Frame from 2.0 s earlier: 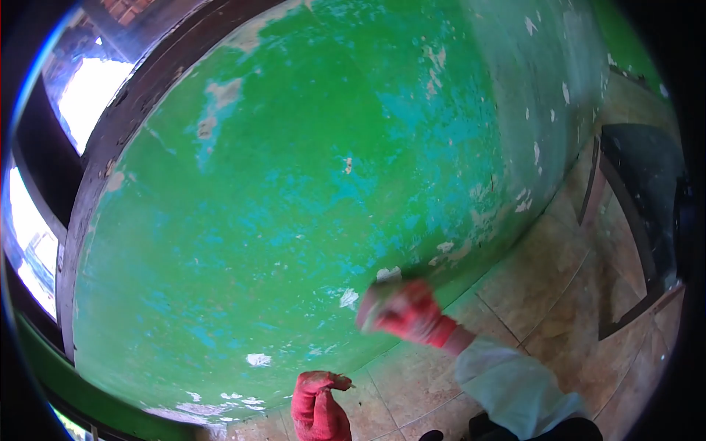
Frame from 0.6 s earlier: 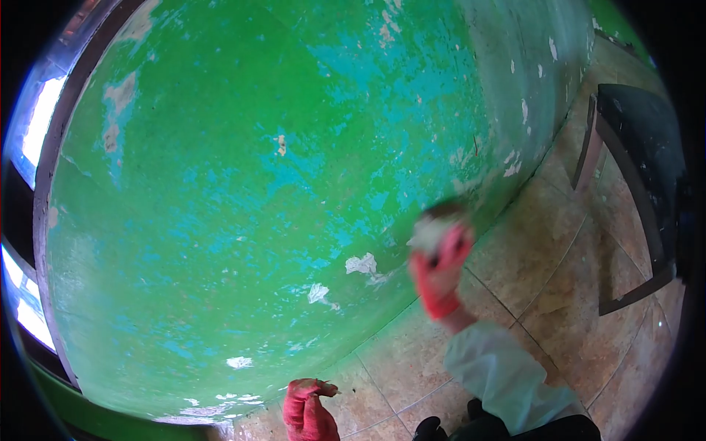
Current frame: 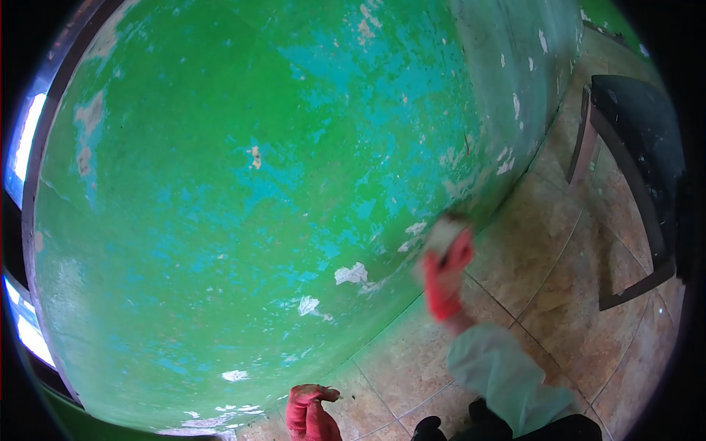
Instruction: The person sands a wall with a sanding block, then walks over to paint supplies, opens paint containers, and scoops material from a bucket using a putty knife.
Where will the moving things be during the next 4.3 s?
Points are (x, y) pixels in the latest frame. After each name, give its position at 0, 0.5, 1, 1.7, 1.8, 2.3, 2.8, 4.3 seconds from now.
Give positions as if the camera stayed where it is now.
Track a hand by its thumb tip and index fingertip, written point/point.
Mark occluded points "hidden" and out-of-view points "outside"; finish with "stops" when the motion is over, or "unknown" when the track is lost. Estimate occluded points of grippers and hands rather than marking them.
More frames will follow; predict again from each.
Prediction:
sanding block: (443, 238) (473, 222) (450, 153) (280, 310) (144, 188) (169, 298) (226, 388) (88, 366)
left hand: (310, 402)/(319, 387) (312, 409)/(322, 398) (298, 425)/(307, 414) outside outside outside outside outside
right hand: (419, 263)/(460, 237) (479, 201)/(491, 203) (432, 151)/(475, 115) (293, 319)/(266, 300) (197, 267)/(153, 232) (212, 311)/(149, 313) (236, 390)/(218, 395) (121, 378)/(96, 382)

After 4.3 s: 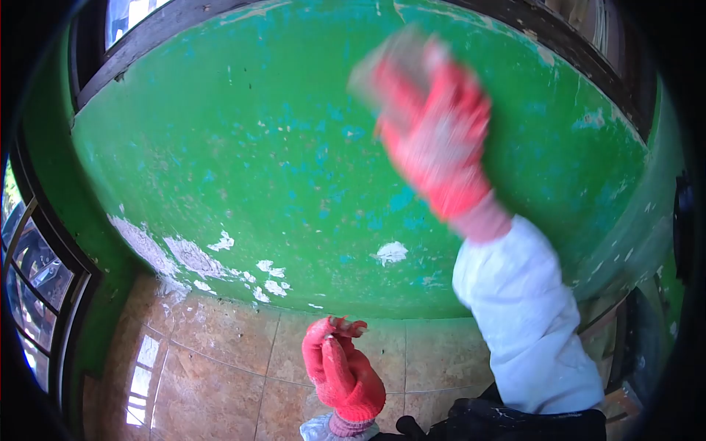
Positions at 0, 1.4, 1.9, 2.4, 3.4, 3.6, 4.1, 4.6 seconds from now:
sanding block: (399, 77) (411, 299) (451, 290) (457, 286) (521, 227) (625, 186) (639, 132) (519, 244)
left hand: (323, 343)/(324, 321) (332, 352)/(331, 331) (359, 347)/(363, 323) (427, 324)/(426, 308) (430, 314)/(446, 283) (429, 328)/(452, 280) (471, 316)/(482, 300) (526, 337)/(531, 323)
right hand: (386, 137)/(375, 92) (399, 314)/(390, 306) (440, 304)/(435, 294) (431, 300)/(439, 285) (494, 247)/(507, 222) (614, 177)/(635, 178) (632, 135)/(648, 127) (510, 262)/(502, 225)

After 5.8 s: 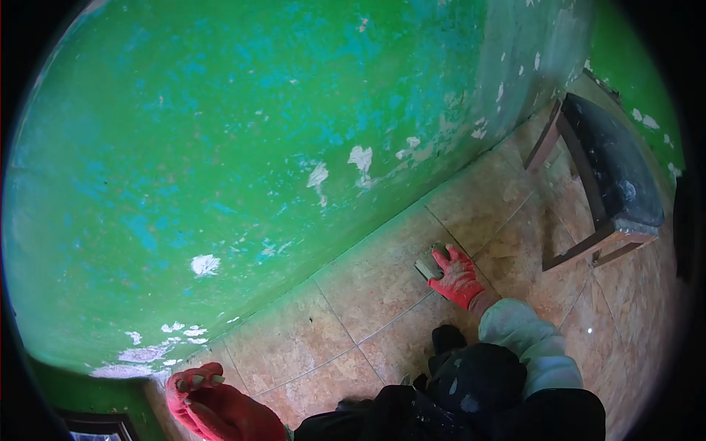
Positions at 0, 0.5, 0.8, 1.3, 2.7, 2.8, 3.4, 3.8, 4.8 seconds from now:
sanding block: (434, 262) (442, 268) (468, 282) hidden hidden hidden hidden hidden hidden
left hand: (191, 405)/(187, 382) (196, 384)/(208, 345) (418, 304)/(414, 279) (544, 315)/(544, 302) unknown
right hand: (430, 284)/(436, 251) (436, 292)/(444, 261) (469, 342)/(473, 323) (570, 412)/(583, 400) unknown

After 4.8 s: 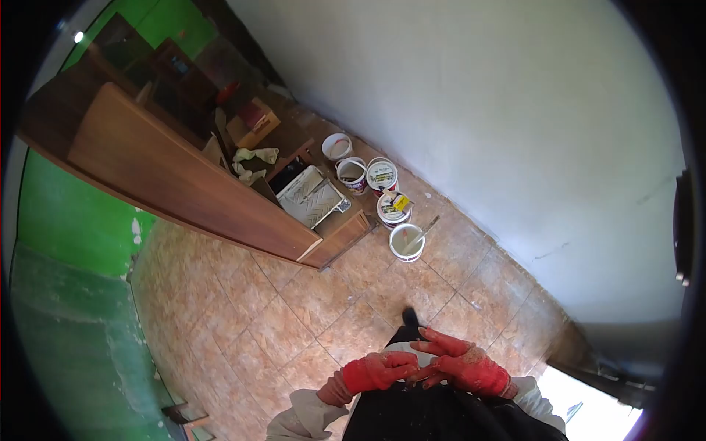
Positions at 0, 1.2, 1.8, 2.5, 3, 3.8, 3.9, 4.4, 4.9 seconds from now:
left hand: (413, 370)/(407, 377) (420, 203)/(418, 203) (386, 227)/(380, 225) (387, 215)/(384, 220) (387, 218)/(385, 223) (382, 214)/(382, 221) (385, 214)/(383, 220) stops
right hand: (438, 362)/(427, 333) (407, 178)/(409, 179) (400, 188)/(399, 186) (401, 198)/(400, 191) stops

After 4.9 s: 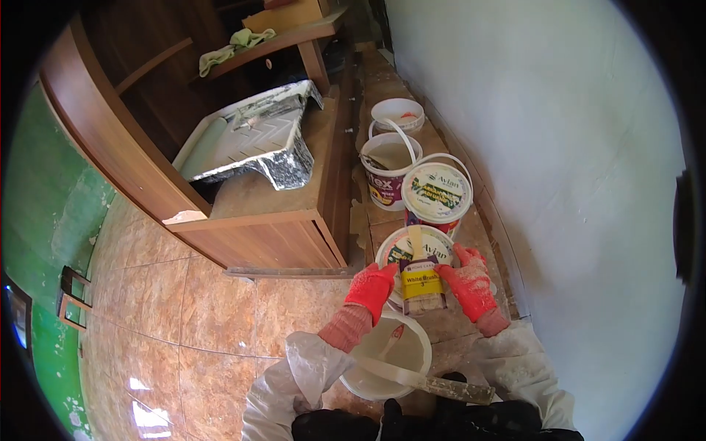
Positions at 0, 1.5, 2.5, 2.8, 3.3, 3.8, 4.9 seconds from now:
white Avian bucket lid: (417, 265) (424, 265) (423, 262) (420, 262) (413, 266) (411, 268) (403, 257)
left hand: (391, 267)/(388, 275) (384, 266)/(385, 267) (382, 256)/(384, 260) (382, 258)/(384, 262) (376, 251)/(378, 257) (373, 254)/(374, 258) (383, 238)/(378, 238)
right hand: (439, 270)/(456, 249) (453, 249)/(461, 243) (444, 239)/(453, 232) (442, 237)/(452, 231) (445, 253)/(452, 244) (446, 251)/(450, 244) (408, 246)/(418, 238)

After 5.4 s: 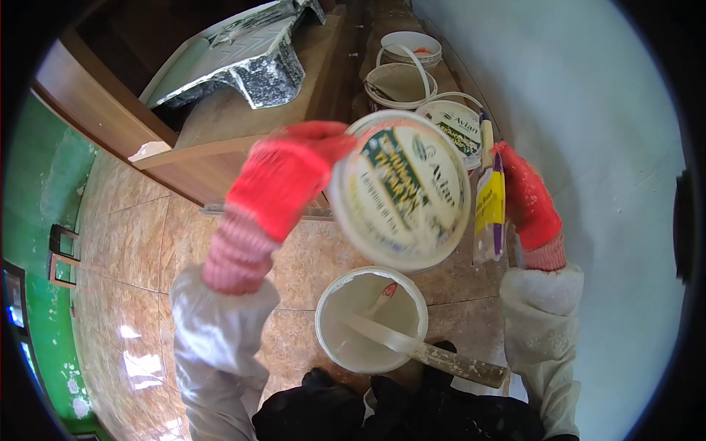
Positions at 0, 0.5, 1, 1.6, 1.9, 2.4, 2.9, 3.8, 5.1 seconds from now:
white Avian bucket lid: (400, 190) (322, 225) (415, 217) (407, 209) (348, 213) (284, 264) (279, 271) (257, 289) (286, 175)
paintbrush in yellow and purple packaging: (489, 193) (492, 210) (493, 229) (482, 228) (477, 235) (430, 224) (426, 223) (421, 228) (455, 165)
left hand: (348, 150)/(346, 137) (255, 249)/(251, 221) (362, 199)/(364, 193) (353, 199)/(355, 195) (291, 240)/(287, 218) (273, 340)/(275, 345) (276, 349)/(274, 349) (261, 323)/(263, 318) (317, 130)/(351, 98)
right hand: (493, 148)/(483, 161) (499, 165)/(488, 179) (503, 189)/(495, 192) (491, 195)/(484, 200) (482, 200)/(475, 206) (424, 201)/(433, 203) (414, 198)/(434, 197) (413, 193)/(431, 173) (439, 54)/(441, 64)

